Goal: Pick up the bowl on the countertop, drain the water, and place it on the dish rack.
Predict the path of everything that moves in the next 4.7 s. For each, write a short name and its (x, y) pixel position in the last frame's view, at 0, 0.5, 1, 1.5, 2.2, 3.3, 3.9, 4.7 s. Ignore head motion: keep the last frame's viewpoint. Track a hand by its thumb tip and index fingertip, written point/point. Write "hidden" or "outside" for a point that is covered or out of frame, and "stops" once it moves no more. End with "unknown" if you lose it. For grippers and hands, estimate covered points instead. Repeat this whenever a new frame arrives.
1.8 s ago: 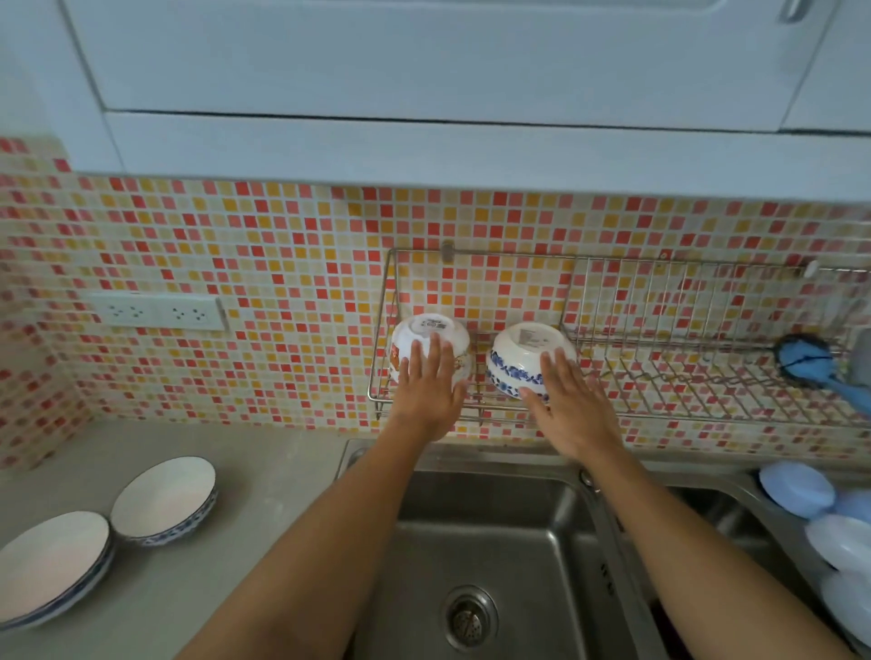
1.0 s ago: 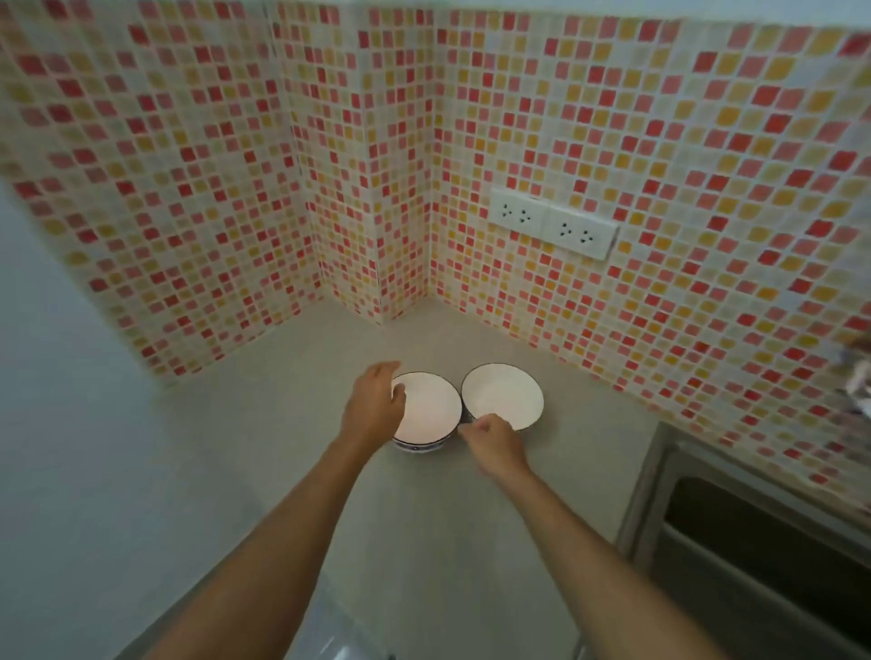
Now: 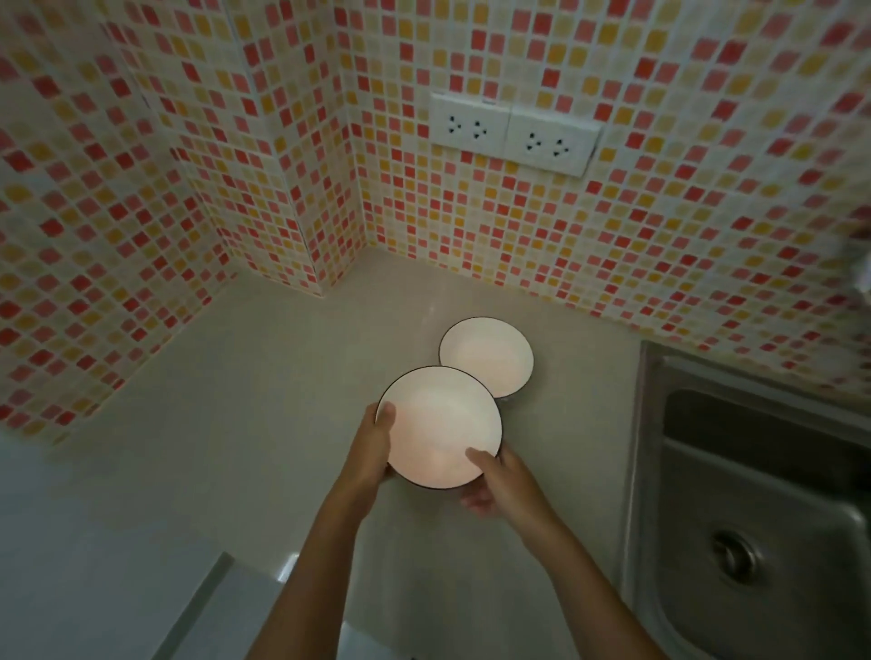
white bowl with blue geometric band: (440, 426) (675, 491) outside outside outside outside outside outside
left hand: (387, 403)/(396, 400) (631, 447)/(636, 450) outside outside outside/(723, 599) outside/(713, 595) (832, 591)/(793, 530) outside
right hand: (467, 453)/(466, 447) (738, 516)/(719, 510) outside outside outside outside outside outside

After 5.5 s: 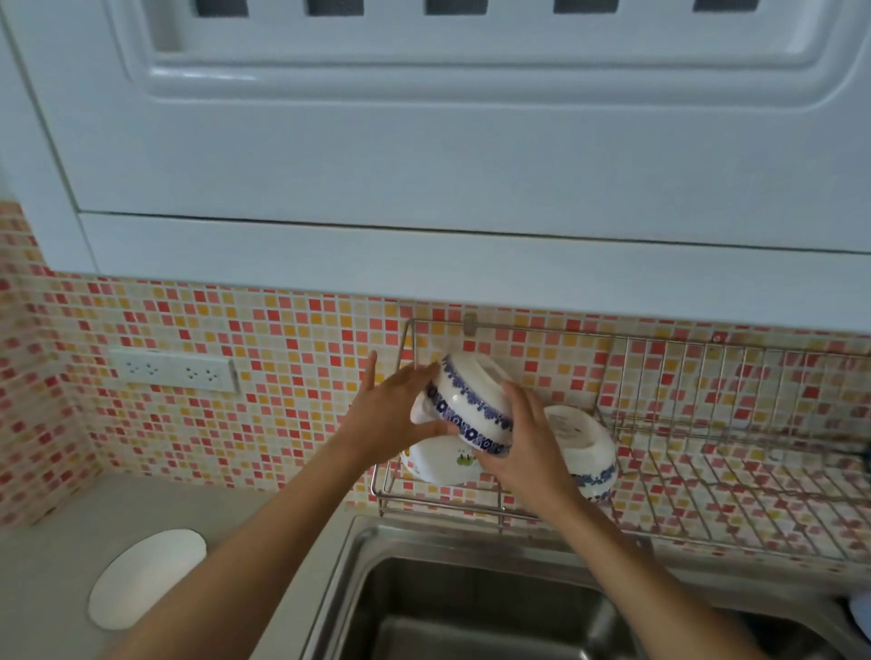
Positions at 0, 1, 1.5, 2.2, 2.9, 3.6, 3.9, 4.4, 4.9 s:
white bowl with blue geometric band: (472, 400) (460, 431) stops
white bowl with blue floral pattern: (143, 576) (143, 576) (143, 576) (143, 576) (143, 576) (153, 584) (164, 611) outside outside
left hand: (460, 424)/(440, 355) (467, 472)/(471, 407) (477, 468)/(474, 406) (426, 526)/(412, 463) (92, 604)/(70, 574) (98, 618)/(106, 591) (109, 634)/(121, 599) outside/(228, 651) outside
right hand: (471, 449)/(497, 375) (499, 480)/(529, 421) (505, 478)/(546, 424) (509, 492)/(539, 451) (146, 622)/(197, 587) (165, 607)/(196, 603) (182, 653)/(216, 627) outside outside

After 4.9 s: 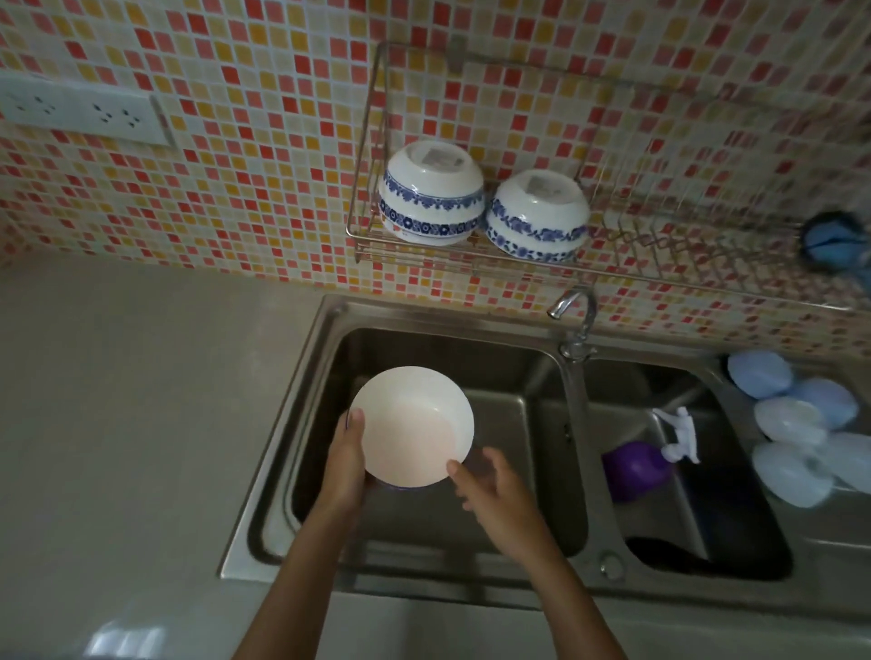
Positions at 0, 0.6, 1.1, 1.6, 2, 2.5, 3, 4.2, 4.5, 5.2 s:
white bowl with blue floral pattern: (411, 426) (446, 432) (457, 433) (463, 457) (458, 460) (465, 447) (459, 459) (611, 180) (640, 138) (545, 188)
left hand: (361, 403)/(369, 397) (397, 401)/(407, 394) (374, 441)/(364, 424) (359, 510)/(347, 479) (359, 510)/(344, 478) (360, 511)/(344, 475) (361, 509)/(342, 469) (459, 249)/(444, 197) (456, 250)/(439, 207) (459, 247)/(440, 204)
right hand: (448, 461)/(467, 448) (467, 453)/(464, 442) (476, 467)/(469, 451) (476, 494)/(482, 461) (457, 495)/(482, 459) (463, 495)/(497, 440) (467, 482)/(485, 465) (642, 204)/(642, 197) (624, 166)/(675, 133) (549, 234)/(580, 152)

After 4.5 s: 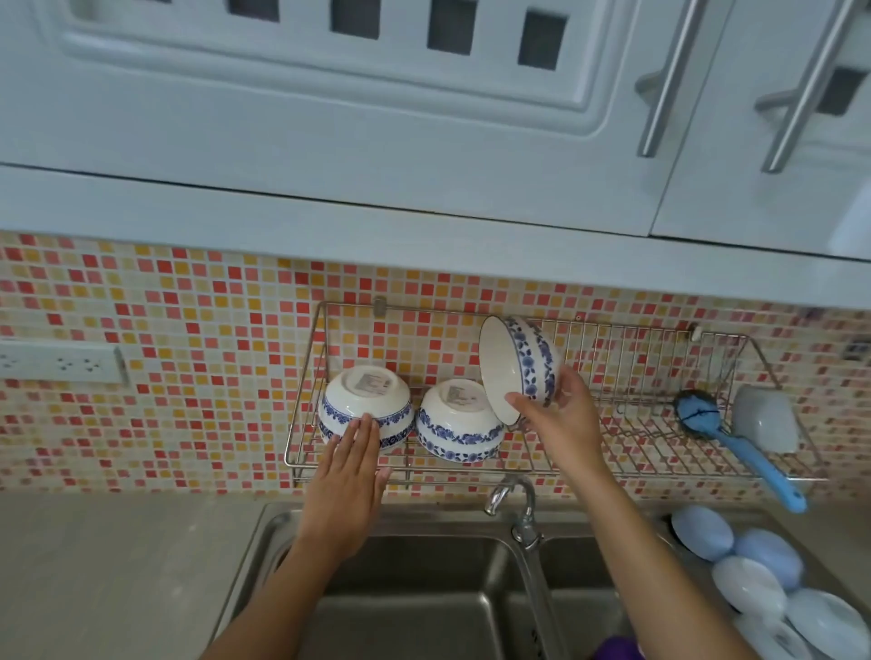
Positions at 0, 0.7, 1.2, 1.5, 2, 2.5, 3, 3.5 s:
white bowl with blue floral pattern: (519, 367) (461, 397) (455, 404) (455, 405) (461, 406) stops
left hand: (386, 466)/(370, 427) (388, 464)/(370, 424) (389, 466)/(372, 420) (388, 467)/(371, 422) (388, 438)/(380, 396) (389, 445)/(370, 394) (378, 457)/(359, 415) (343, 478)/(327, 426)
right hand: (508, 394)/(539, 368) (469, 438)/(480, 373) (468, 451)/(468, 387) (456, 441)/(465, 389) (451, 443)/(473, 397) (459, 440)/(473, 393) (450, 451)/(487, 419) (462, 483)/(498, 438)

